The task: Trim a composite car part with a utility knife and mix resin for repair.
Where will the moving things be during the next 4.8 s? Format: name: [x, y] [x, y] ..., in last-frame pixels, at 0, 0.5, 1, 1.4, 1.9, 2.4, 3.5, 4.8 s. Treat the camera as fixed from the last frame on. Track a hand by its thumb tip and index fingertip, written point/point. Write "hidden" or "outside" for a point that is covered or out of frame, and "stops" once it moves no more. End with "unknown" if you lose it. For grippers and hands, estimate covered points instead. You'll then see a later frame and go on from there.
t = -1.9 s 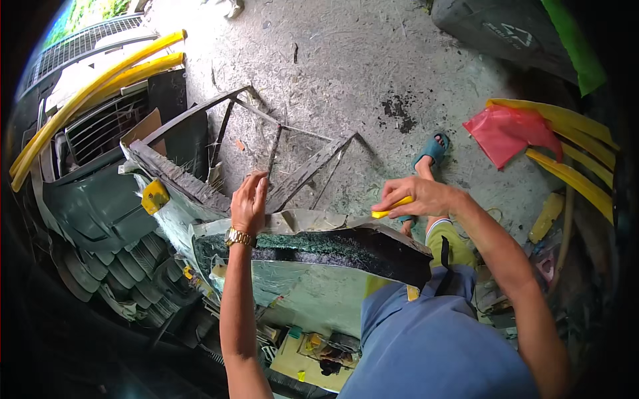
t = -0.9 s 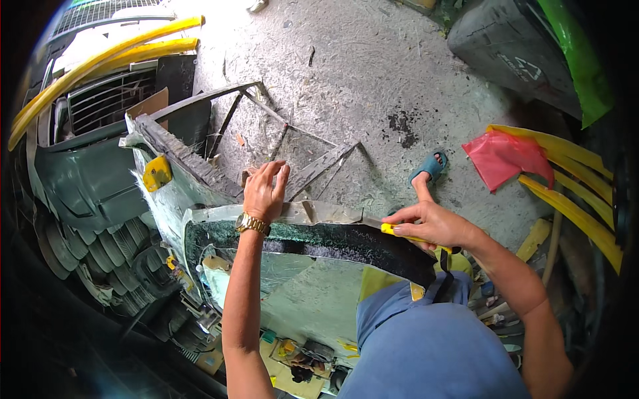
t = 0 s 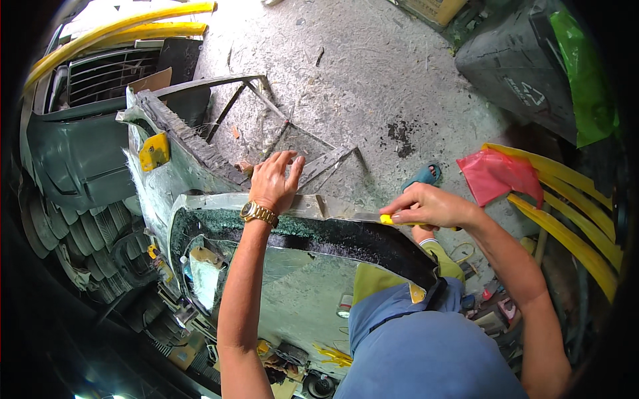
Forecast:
yellow utility knife: [395, 219] [385, 220] [388, 221] [399, 222] [393, 174] [416, 230] [430, 257] [367, 278]
left hand: [300, 160]/[294, 156] [303, 160]/[295, 155] [301, 161]/[294, 156] [302, 161]/[294, 156] [303, 160]/[296, 156] [304, 157]/[301, 160] [306, 171]/[308, 169] [301, 178]/[301, 185]
right hand: [395, 221]/[385, 216] [386, 218]/[373, 208] [388, 218]/[377, 212] [407, 228]/[394, 213] [400, 179]/[398, 164] [407, 237]/[403, 229] [422, 260]/[426, 253] [362, 254]/[351, 265]

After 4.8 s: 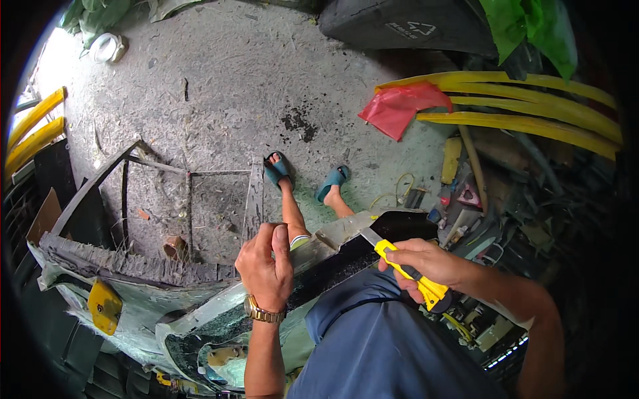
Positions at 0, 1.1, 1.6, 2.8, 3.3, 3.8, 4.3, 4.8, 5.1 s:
yellow utility knife: [407, 268] [358, 285] [362, 285] [430, 228] [445, 226] [432, 225] [441, 224] [462, 226] [433, 231]
left hand: [281, 229]/[281, 235] [282, 233]/[278, 214] [263, 234]/[265, 211] [252, 226]/[252, 236] [252, 228]/[250, 240] [251, 227]/[250, 239] [250, 226]/[249, 238] [240, 231]/[238, 239] [230, 213]/[228, 217]
right hand: [389, 255]/[383, 269] [351, 261]/[342, 273] [356, 277]/[347, 285] [439, 243]/[436, 225] [453, 237]/[452, 229] [446, 236]/[443, 225] [454, 231]/[454, 226] [464, 241]/[464, 238] [436, 237]/[435, 229]

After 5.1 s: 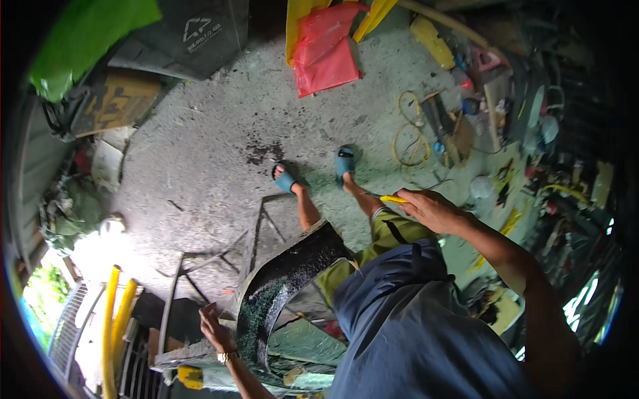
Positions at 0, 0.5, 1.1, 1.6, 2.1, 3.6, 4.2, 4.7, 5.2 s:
yellow utility knife: [396, 200] [374, 221] [364, 232] [355, 230] [335, 250] [327, 227] [338, 226] [309, 234] [333, 211]
left hand: [202, 309]/[213, 305] [182, 315]/[193, 309] [191, 314]/[175, 303] [188, 312]/[174, 302] [182, 317]/[172, 310] [180, 313]/[194, 311] [180, 315]/[192, 313] [178, 322]/[184, 315] [175, 322]/[187, 320]
right hand: [405, 206]/[400, 195] [378, 215]/[374, 227] [367, 237]/[365, 236] [361, 242]/[357, 240] [343, 254]/[334, 244] [333, 229]/[326, 227] [345, 226]/[337, 229] [316, 238]/[309, 239] [338, 209]/[327, 208]

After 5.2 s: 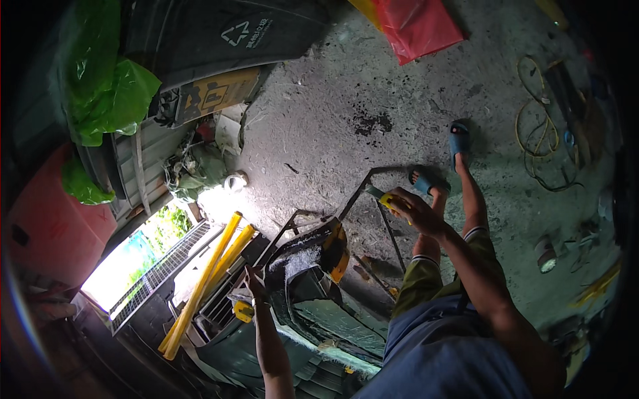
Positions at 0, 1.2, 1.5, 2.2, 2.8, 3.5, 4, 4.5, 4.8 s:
yellow utility knife: [390, 203] [418, 244] [394, 244] [362, 260] [370, 276] [399, 253] [376, 269] [442, 204] [406, 144]
left hand: [244, 266]/[257, 267] [254, 254]/[251, 252] [247, 239]/[250, 230] [282, 237]/[290, 240] [294, 229]/[301, 225] [292, 235]/[303, 225] [291, 231]/[299, 226] [269, 217]/[261, 207] [252, 324]/[254, 305]
right hand: [393, 202]/[386, 198] [421, 254]/[417, 243] [399, 245]/[393, 250] [359, 251]/[358, 260] [364, 263]/[358, 274] [396, 252]/[394, 260] [381, 281]/[380, 270] [454, 217]/[457, 205] [418, 157]/[406, 145]

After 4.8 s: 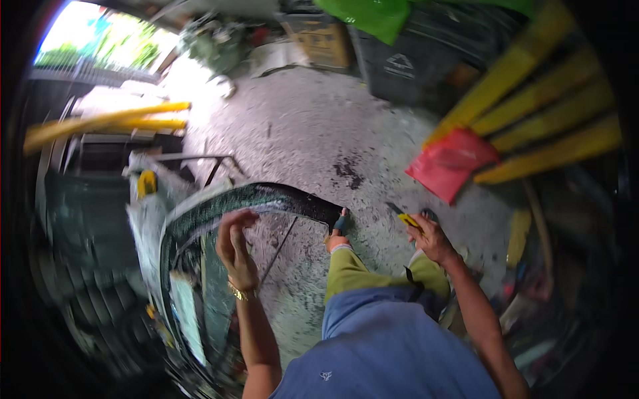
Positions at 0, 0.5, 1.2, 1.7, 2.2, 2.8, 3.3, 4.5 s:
yellow utility knife: [408, 220] [377, 205] [368, 180] [355, 201] [343, 205] [336, 203] [342, 203] [345, 182]
left hand: [237, 226]/[248, 211] [301, 266]/[321, 241] [316, 240]/[305, 223] [341, 199]/[324, 188] [337, 194]/[317, 192] [336, 186]/[313, 190] [329, 187]/[310, 195] [329, 168]/[315, 173]
right hand: [408, 230]/[407, 220] [383, 206]/[378, 200] [371, 179]/[362, 178] [358, 207]/[353, 208] [350, 207]/[347, 207] [345, 204]/[344, 202] [347, 207]/[346, 204] [350, 185]/[345, 177]

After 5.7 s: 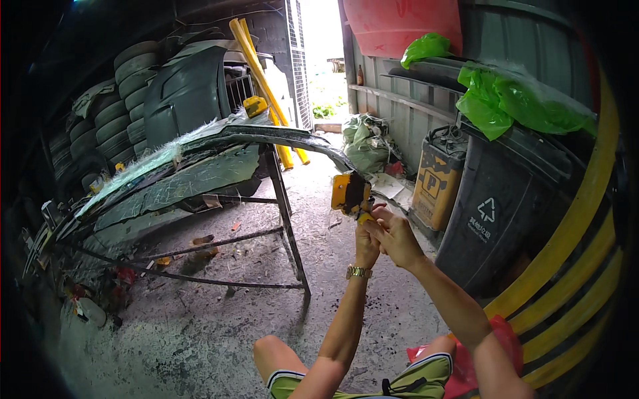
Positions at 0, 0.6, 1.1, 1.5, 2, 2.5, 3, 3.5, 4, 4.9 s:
yellow utility knife: [367, 219] [423, 301] [406, 240] [413, 244] [396, 220] [380, 237] [366, 244] [406, 244] [404, 233] [407, 180]
left hand: [383, 222]/[383, 210] [378, 223]/[380, 206] [374, 223]/[362, 201] [373, 224]/[371, 207] [369, 226]/[354, 205] [379, 227]/[384, 218] [381, 221]/[378, 209] [373, 223]/[372, 210] [372, 222]/[370, 211] [381, 208]/[365, 196]
right hand: [373, 225]/[373, 220] [428, 291]/[423, 286] [418, 250]/[408, 243] [420, 263]/[412, 246] [412, 233]/[403, 216] [392, 248]/[386, 234] [382, 251]/[374, 238] [420, 255]/[417, 250] [414, 249]/[406, 230] [412, 187]/[396, 183]

